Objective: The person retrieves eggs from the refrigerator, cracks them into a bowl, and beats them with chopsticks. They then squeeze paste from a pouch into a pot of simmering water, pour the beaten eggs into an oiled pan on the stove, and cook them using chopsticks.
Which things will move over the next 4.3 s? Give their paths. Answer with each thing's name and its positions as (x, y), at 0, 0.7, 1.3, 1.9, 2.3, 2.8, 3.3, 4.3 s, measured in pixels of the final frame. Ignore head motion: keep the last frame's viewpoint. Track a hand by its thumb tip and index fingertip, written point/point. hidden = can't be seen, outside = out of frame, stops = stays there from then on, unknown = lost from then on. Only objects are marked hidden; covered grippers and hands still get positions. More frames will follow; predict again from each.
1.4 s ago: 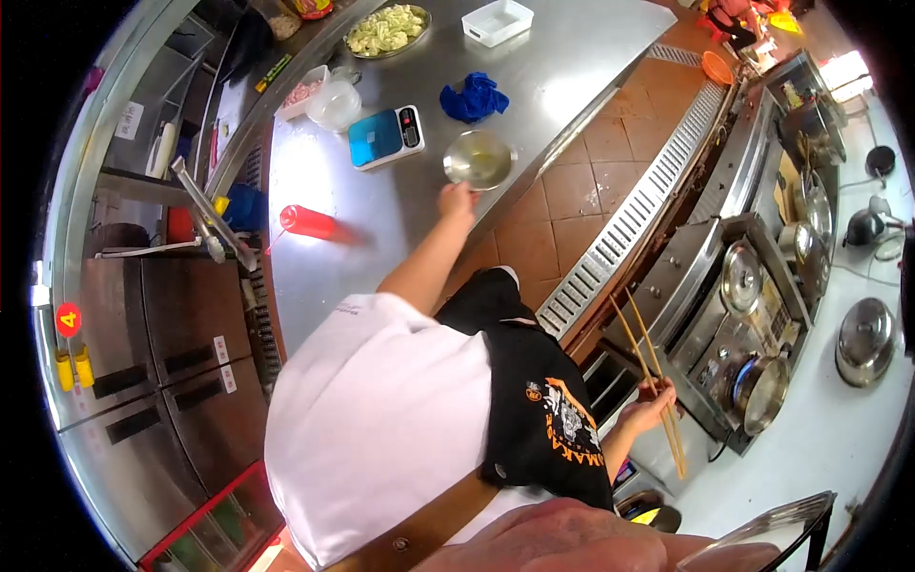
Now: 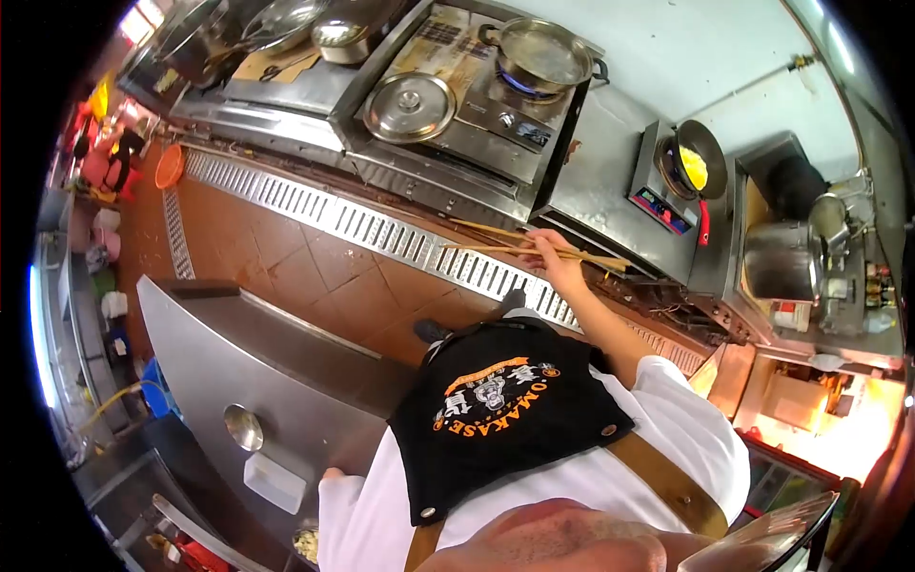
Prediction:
pair of long wooden chopsticks: (538, 246) (659, 196) (719, 206) (748, 174) (730, 142) (741, 164) (739, 143) (743, 150)
yellow scrambled eggs: (693, 167) (693, 167) (693, 167) (693, 167) (694, 140) (702, 141) stops
left hand: (313, 482)/(315, 489) (470, 266)/(460, 269) (457, 244)/(456, 247) (568, 255)/(564, 259) (555, 329)/(549, 331) (570, 288)/(567, 288) (553, 331)/(544, 332) (561, 312)/(558, 317)
right hand: (540, 239)/(529, 236) (675, 193)/(663, 191) (732, 208)/(723, 204) (750, 170)/(747, 168) (732, 137)/(727, 135) (746, 160)/(741, 160) (740, 139)/(735, 137) (745, 147)/(740, 143)

